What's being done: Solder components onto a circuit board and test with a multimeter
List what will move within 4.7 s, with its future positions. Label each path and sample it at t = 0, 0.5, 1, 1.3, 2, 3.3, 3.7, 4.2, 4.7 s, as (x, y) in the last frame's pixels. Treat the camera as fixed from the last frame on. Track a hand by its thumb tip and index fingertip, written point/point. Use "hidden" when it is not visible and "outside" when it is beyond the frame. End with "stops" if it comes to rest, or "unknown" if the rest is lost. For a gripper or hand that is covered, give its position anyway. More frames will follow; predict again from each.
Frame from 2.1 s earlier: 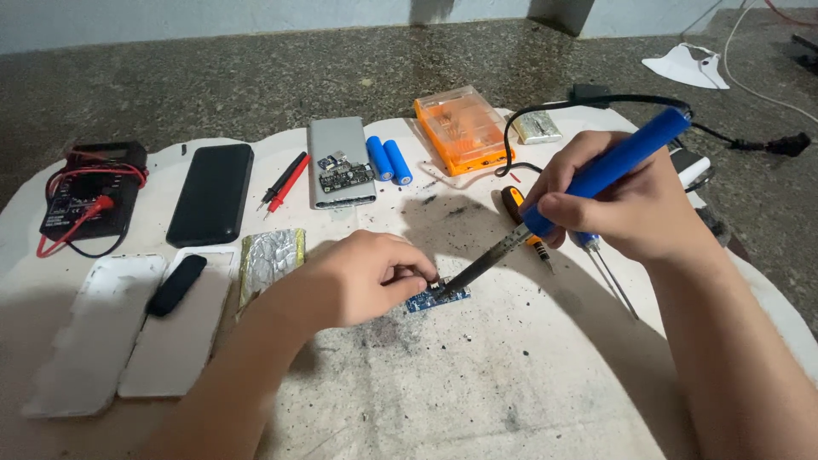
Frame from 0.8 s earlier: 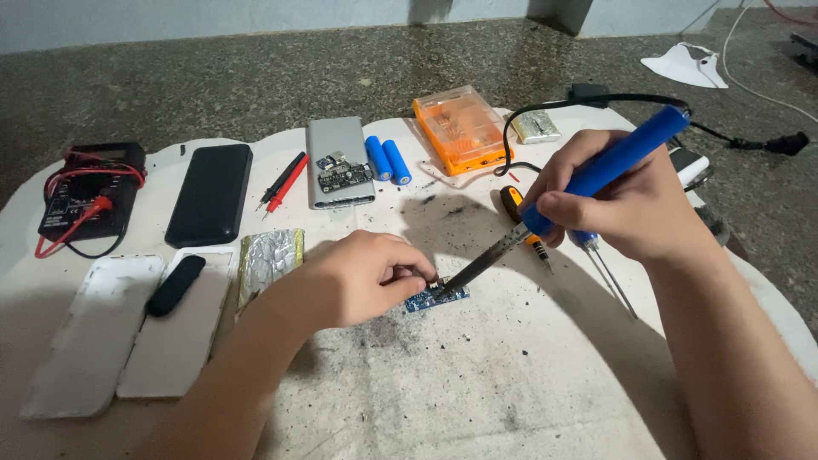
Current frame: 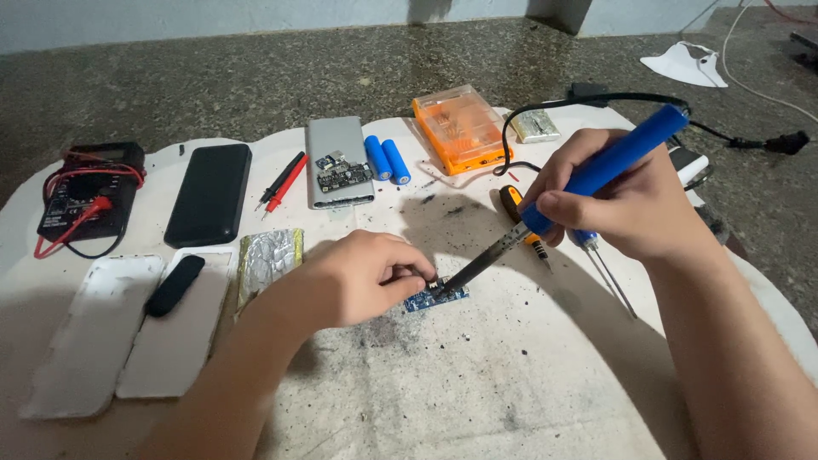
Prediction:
blue-handled soldering iron: (570, 193) (569, 196) (569, 195) (571, 193) (557, 199) stops
right hand: (540, 200)/(556, 192) (539, 202)/(552, 196) (540, 203)/(555, 193) (541, 201)/(555, 192) (526, 210)/(542, 200) stops

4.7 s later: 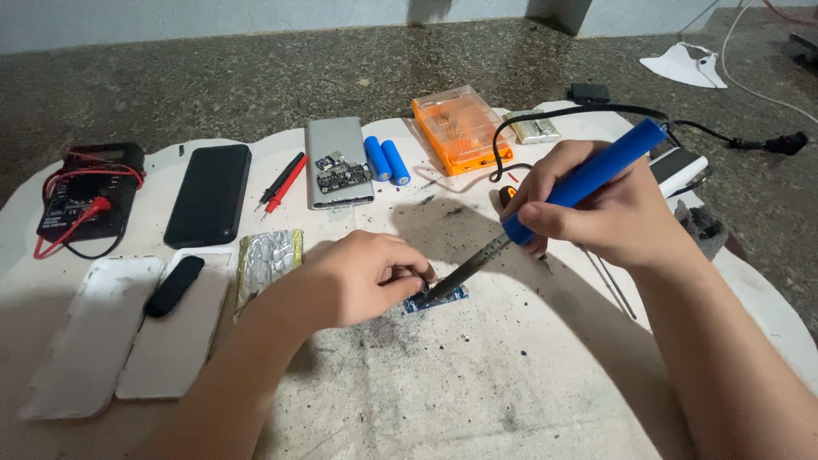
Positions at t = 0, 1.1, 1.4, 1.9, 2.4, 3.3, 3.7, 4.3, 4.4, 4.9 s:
blue-handled soldering iron: (552, 202) (551, 200) (587, 178) (605, 165) (596, 169) (574, 179) stops
left hand: (418, 282)/(426, 285) (416, 284)/(425, 290) (428, 296)/(419, 302) (423, 298)/(420, 290) (429, 320)/(423, 297) stops
right hand: (525, 213)/(539, 204) (523, 210)/(540, 198) (562, 177)/(577, 173) (598, 149)/(611, 146) (582, 156)/(595, 147) (554, 172)/(570, 171) stops

